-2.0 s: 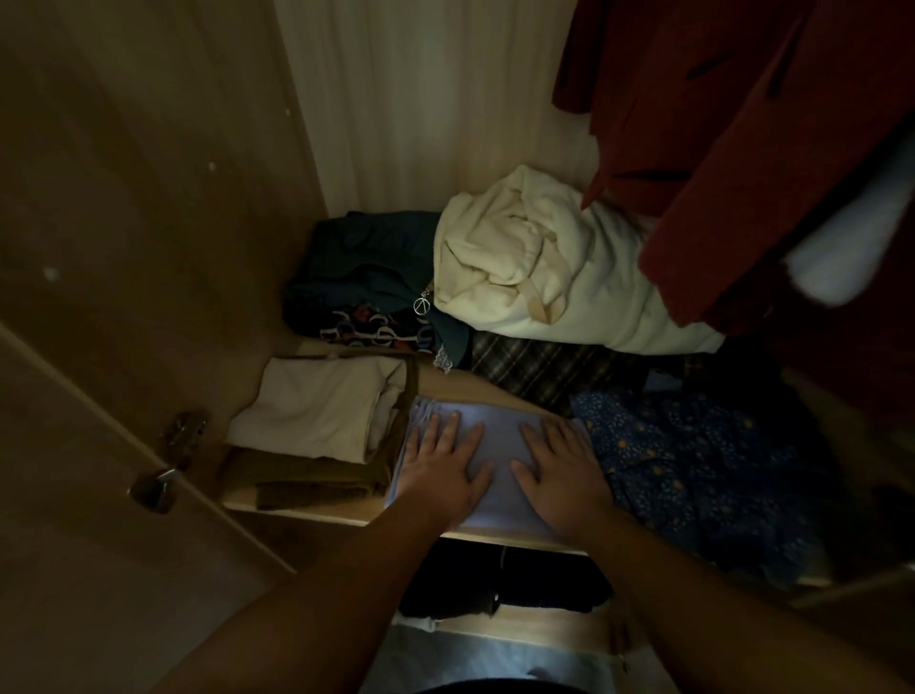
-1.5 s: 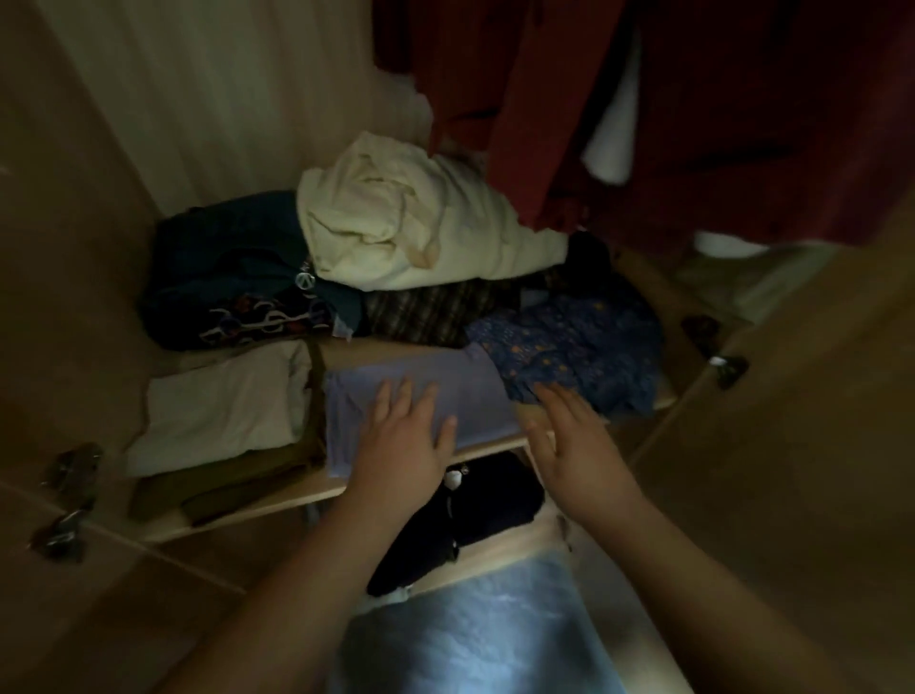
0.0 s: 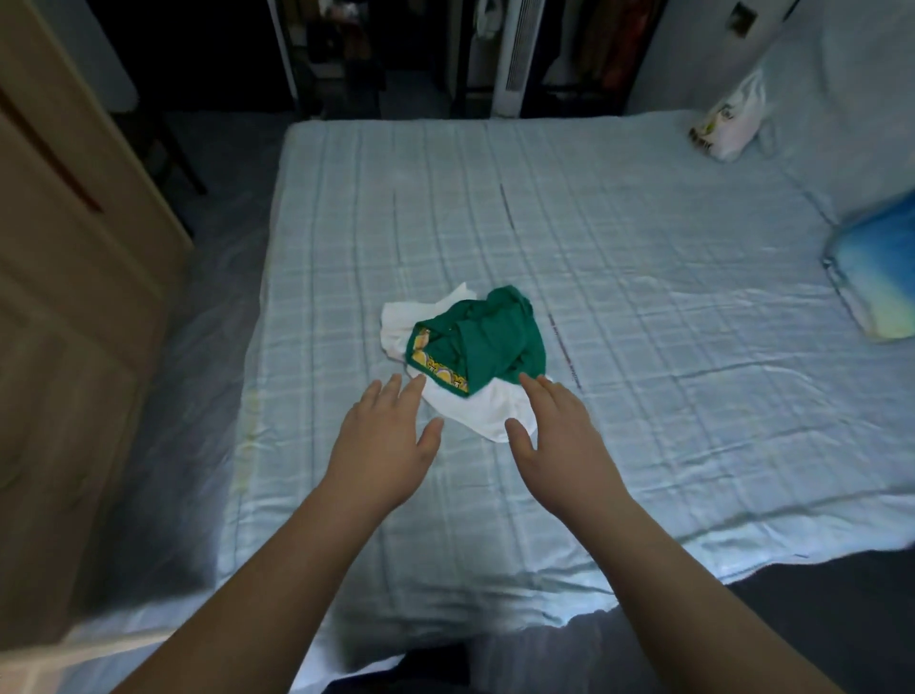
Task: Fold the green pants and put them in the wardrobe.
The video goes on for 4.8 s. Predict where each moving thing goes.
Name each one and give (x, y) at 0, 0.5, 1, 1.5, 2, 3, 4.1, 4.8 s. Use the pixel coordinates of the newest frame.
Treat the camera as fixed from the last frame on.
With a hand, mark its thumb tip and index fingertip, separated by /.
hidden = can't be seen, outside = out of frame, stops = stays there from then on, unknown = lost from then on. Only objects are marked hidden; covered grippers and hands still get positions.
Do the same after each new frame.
green pants: (482, 341) (482, 341) (488, 331) (487, 322) (490, 308) (691, 325) (711, 348) (721, 397)
left hand: (435, 417)/(414, 373) (433, 349)/(424, 332) (421, 332)/(427, 319) (430, 318)/(435, 310) (419, 292)/(417, 281) (628, 97)/(654, 87) (682, 120)/(706, 101) (621, 221)/(634, 197)
right hand: (512, 419)/(527, 374) (496, 341)/(501, 321) (460, 358)/(480, 355) (491, 341)/(492, 340) (561, 289)/(557, 276) outside outside outside

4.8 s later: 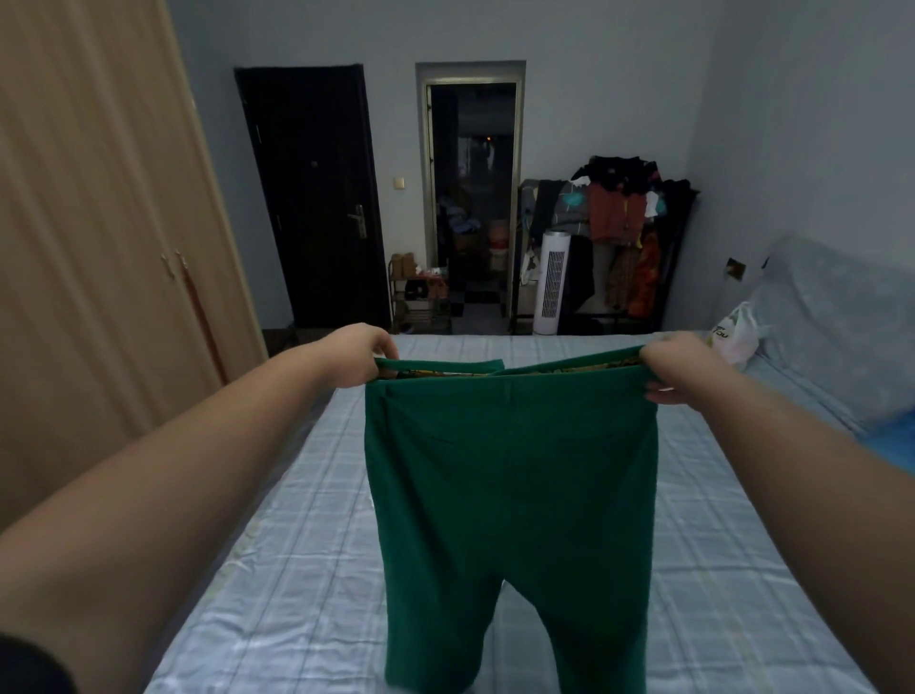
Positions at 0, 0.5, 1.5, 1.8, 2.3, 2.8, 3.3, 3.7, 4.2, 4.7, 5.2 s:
green pants: (512, 515) (521, 497) (525, 533) (517, 563) (514, 564) (506, 554) (499, 539) (493, 521) (579, 514) (644, 545) (613, 580)
left hand: (386, 374)/(395, 363) (384, 348)/(404, 339) (396, 378)/(411, 384) (426, 400)/(437, 409) (501, 454)/(515, 468) (488, 456)/(505, 443) (442, 395)/(470, 383) (434, 382)/(456, 368) (527, 376)/(537, 366) (588, 431)/(588, 430) (561, 485)/(554, 481)
right hand: (653, 362)/(644, 363) (654, 353)/(648, 349) (662, 405)/(641, 401) (627, 425)/(608, 430) (537, 458)/(514, 467) (582, 445)/(531, 455) (556, 439)/(540, 418) (567, 399)/(561, 381) (684, 387)/(677, 362) (667, 438)/(664, 429) (618, 485)/(619, 484)

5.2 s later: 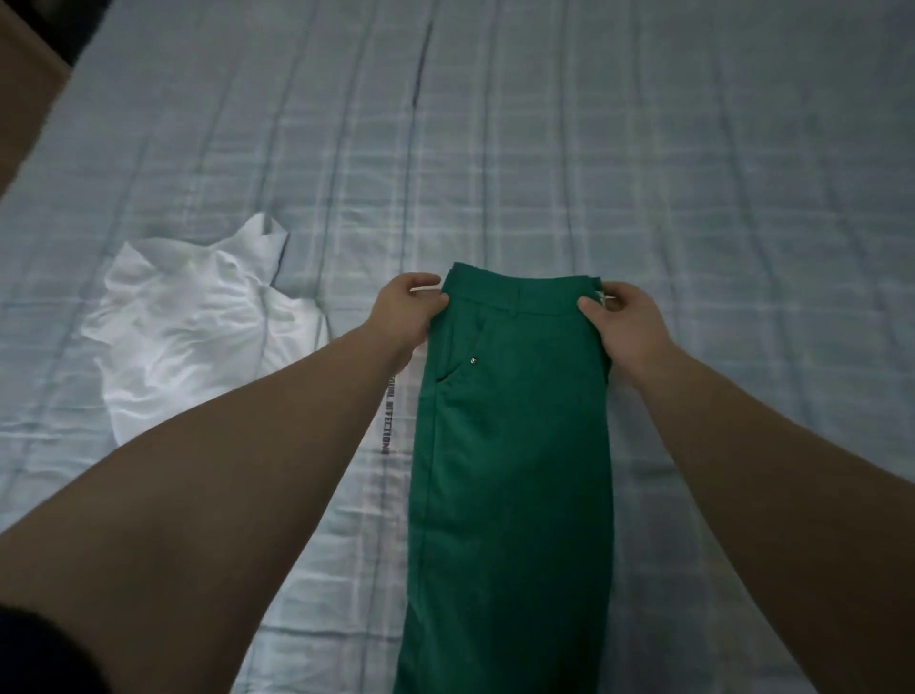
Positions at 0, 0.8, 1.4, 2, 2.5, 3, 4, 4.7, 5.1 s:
green pants: (512, 501) (500, 572) (497, 599) (498, 609) (490, 633) (504, 498) (519, 408) (516, 409) (511, 437)
left hand: (445, 301)/(438, 287) (431, 548)/(405, 537) outside outside outside (410, 446)/(414, 436) (465, 360)/(454, 322) (465, 543)/(468, 475) (435, 547)/(466, 490)
right hand: (581, 298)/(589, 288) (573, 560)/(594, 540) outside outside outside (597, 473)/(589, 457) (574, 375)/(576, 356) (559, 555)/(553, 495) (595, 590)/(574, 515)

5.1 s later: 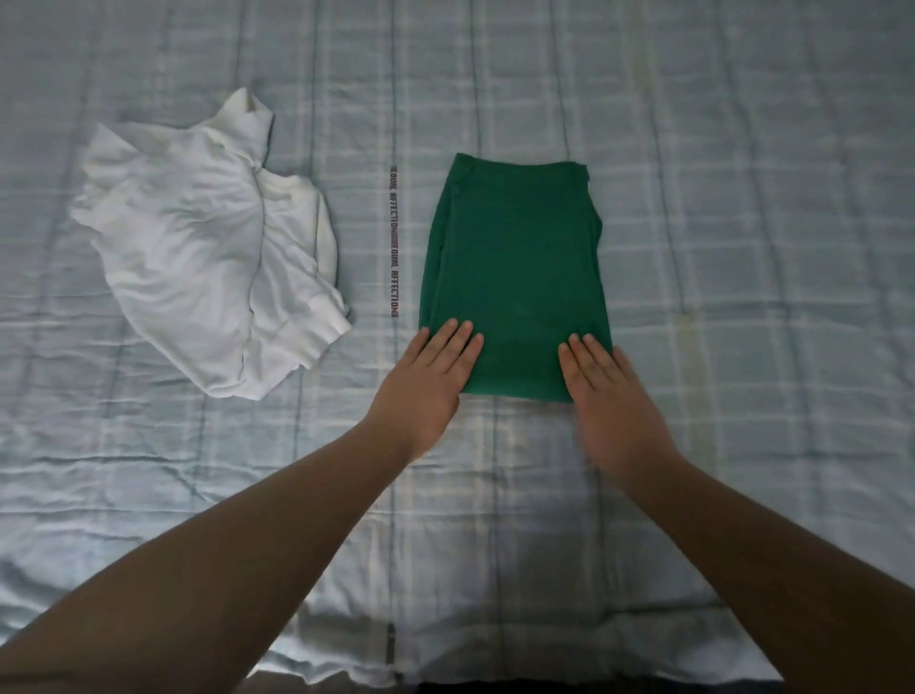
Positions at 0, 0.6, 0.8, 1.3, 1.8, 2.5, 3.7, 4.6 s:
green pants: (515, 282) (501, 508) (500, 505) (508, 438) (513, 429) (518, 427) (165, 486) hidden
left hand: (449, 383)/(476, 329) (415, 666)/(452, 596) (419, 668)/(453, 585) (434, 395)/(423, 390) (464, 421)/(458, 371) (462, 409)/(450, 365) outside unknown
right hand: (592, 408)/(572, 350) outside/(561, 621) (597, 669)/(551, 592) (607, 398)/(606, 393) (569, 413)/(571, 373) (569, 405)/(594, 360) (200, 426)/(239, 383) unknown

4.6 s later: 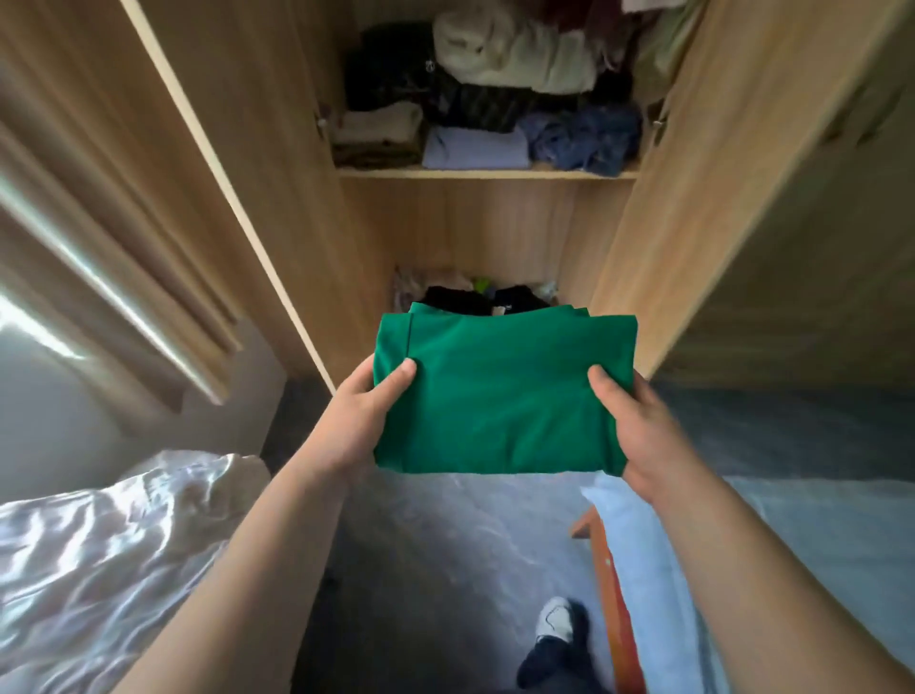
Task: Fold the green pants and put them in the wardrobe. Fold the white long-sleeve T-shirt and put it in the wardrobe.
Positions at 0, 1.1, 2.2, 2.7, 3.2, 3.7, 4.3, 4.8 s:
green pants: (503, 391) (473, 135) (474, 141) (484, 137) (484, 137) hidden hidden hidden
left hand: (415, 363)/(421, 353) (432, 109)/(433, 112) (470, 134)/(465, 120) (479, 122)/(478, 109) (628, 221)/(651, 201) (803, 536)/(878, 535) outside outside
right hand: (586, 366)/(578, 357) (514, 117)/(513, 122) (482, 136)/(488, 122) (501, 125)/(511, 111) (645, 248)/(680, 232) (837, 643)/outside outside outside

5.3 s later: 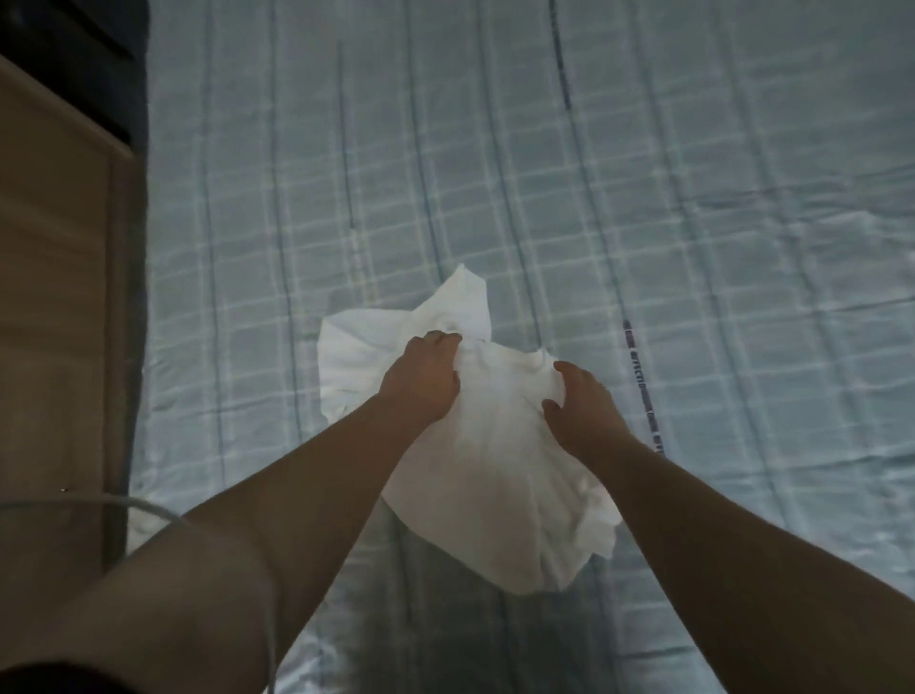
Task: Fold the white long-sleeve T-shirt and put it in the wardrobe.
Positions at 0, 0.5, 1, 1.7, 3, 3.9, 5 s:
white long-sleeve T-shirt: (479, 436) (474, 441) (463, 525) outside hidden hidden (676, 476)
left hand: (451, 369)/(455, 336) (443, 371)/(451, 348) (385, 562)/(396, 509) outside unknown
right hand: (546, 404)/(559, 368) (556, 410)/(560, 410) (549, 562)/(523, 540) outside unknown

